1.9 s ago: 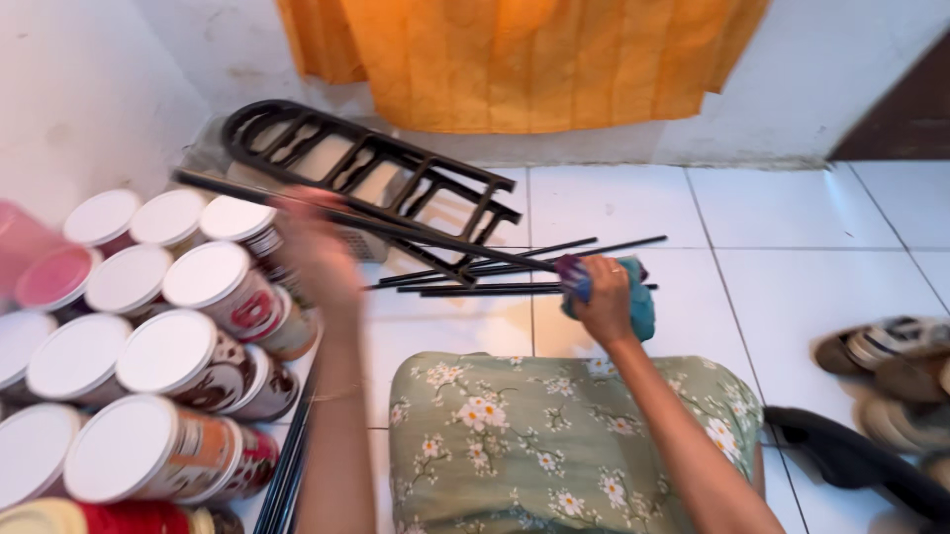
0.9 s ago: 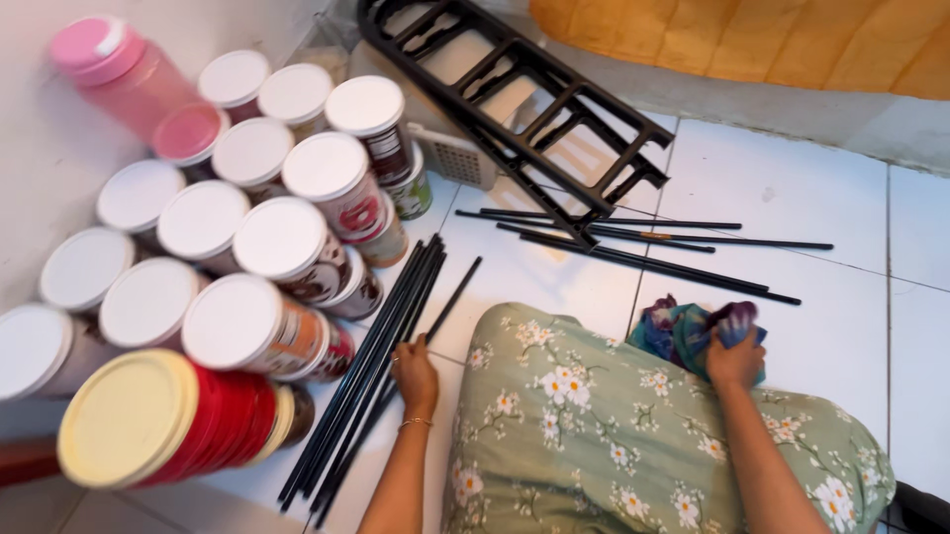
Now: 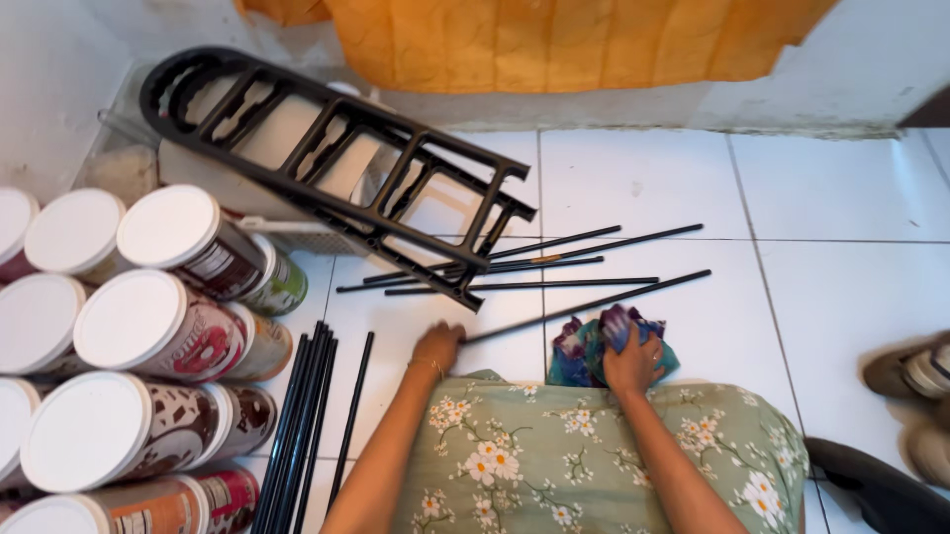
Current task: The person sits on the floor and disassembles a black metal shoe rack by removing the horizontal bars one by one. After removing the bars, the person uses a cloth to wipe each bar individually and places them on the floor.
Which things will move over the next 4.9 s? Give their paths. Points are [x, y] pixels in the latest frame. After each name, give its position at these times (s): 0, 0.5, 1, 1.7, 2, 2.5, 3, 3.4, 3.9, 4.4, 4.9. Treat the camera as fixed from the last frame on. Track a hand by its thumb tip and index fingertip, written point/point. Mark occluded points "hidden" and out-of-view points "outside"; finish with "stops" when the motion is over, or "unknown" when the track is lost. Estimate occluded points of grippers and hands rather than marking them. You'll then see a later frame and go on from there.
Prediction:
purple and teal cloth: [601, 349] [579, 338] [672, 356] [669, 368] [673, 363] [662, 363] [648, 364] [663, 330] [683, 328] [666, 352] [709, 309]
thin black rod: [579, 309] [606, 319] [433, 365] [283, 351] [321, 451] [336, 385] stops
bunch of black rods: [512, 267] [512, 267] [512, 267] [512, 267] [512, 267] [512, 267] [518, 269] [573, 285] [612, 147] [595, 273] [645, 349]
left hand: [455, 341]/[458, 335] [538, 349]/[534, 349] [159, 441]/[181, 437] outside outside [393, 418]/[389, 402] [532, 295]/[527, 258] [563, 293]/[561, 280] [645, 182]/[624, 207] [619, 232]/[601, 250] [671, 320]/[655, 265]
right hand: [611, 343]/[633, 322] [550, 374]/[560, 332] [658, 353]/[672, 329] [624, 368]/[635, 349] [623, 365]/[632, 348] [603, 362]/[617, 334] [590, 368]/[607, 336] [677, 314]/[683, 312] [722, 303]/[720, 304] [692, 314]/[690, 315] [642, 277]/[679, 248]

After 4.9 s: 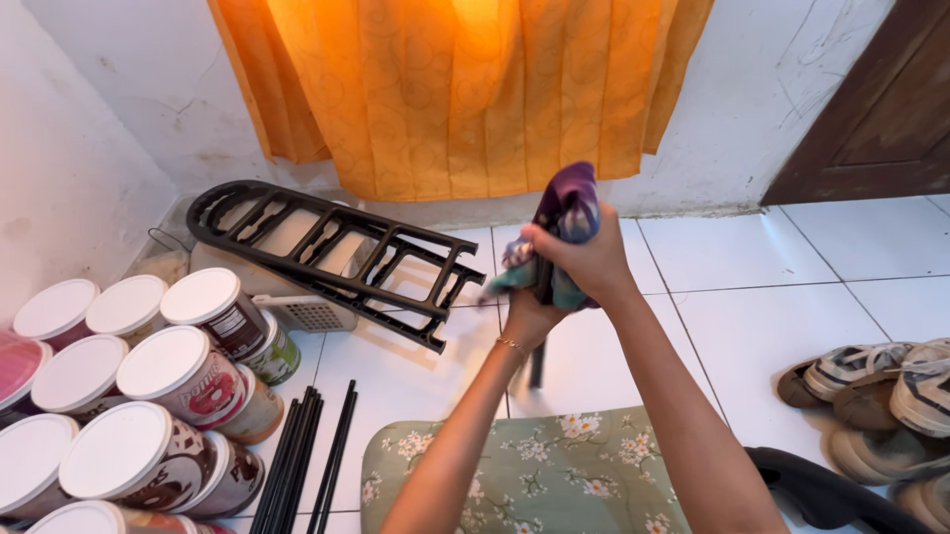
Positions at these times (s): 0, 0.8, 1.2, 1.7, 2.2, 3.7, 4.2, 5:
purple and teal cloth: [557, 237] [596, 258] [548, 262] [524, 299] [538, 345] [546, 372] [546, 372] [554, 382]
bunch of black rods: [542, 282] [531, 286] [544, 292] [535, 296] [524, 293] [342, 478] [300, 478] [311, 449]
black shoe rack side frame: [332, 242] [332, 242] [332, 242] [332, 242] [332, 242] [343, 241] [348, 236] [390, 204]
left hand: [580, 301]/[565, 269] [553, 299]/[545, 300] [557, 304]/[550, 302] [494, 271]/[485, 248] [518, 223]/[522, 252] [368, 436]/[360, 427] [353, 385]/[324, 372] [297, 225]/[317, 239]
right hand: [526, 231]/[543, 217] [636, 230]/[621, 230] [523, 252]/[544, 211] [509, 295]/[518, 279] [520, 345]/[527, 332] [422, 315]/[429, 292] [400, 294]/[411, 289] [533, 401]/[547, 369]

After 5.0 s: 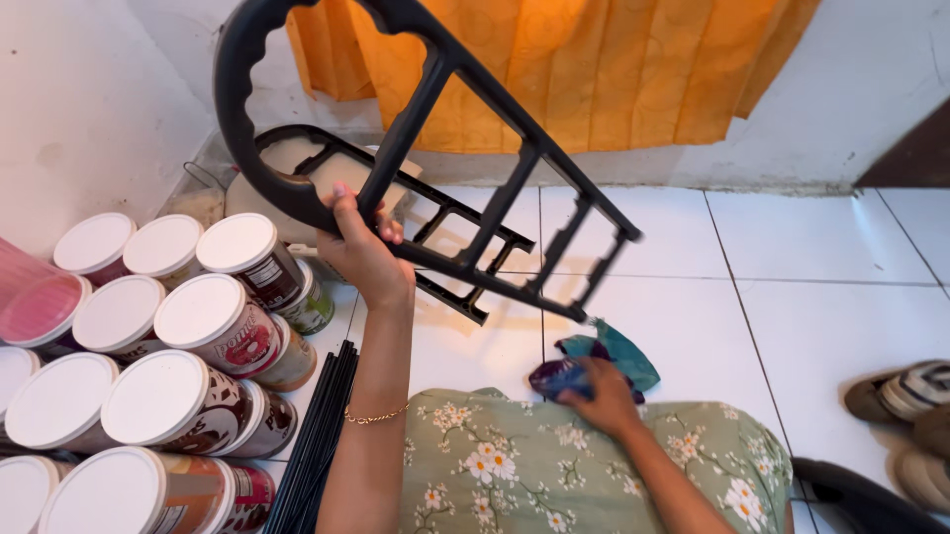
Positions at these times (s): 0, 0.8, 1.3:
purple and teal cloth: [597, 371] [658, 260] [671, 294]
black shoe rack side frame: [438, 163] [718, 182] [689, 189]
left hand: [336, 188]/[359, 206] [590, 175]/[585, 195] [582, 170]/[575, 181]
right hand: [571, 387]/[589, 355] [658, 218]/[666, 197] [705, 227]/[721, 212]

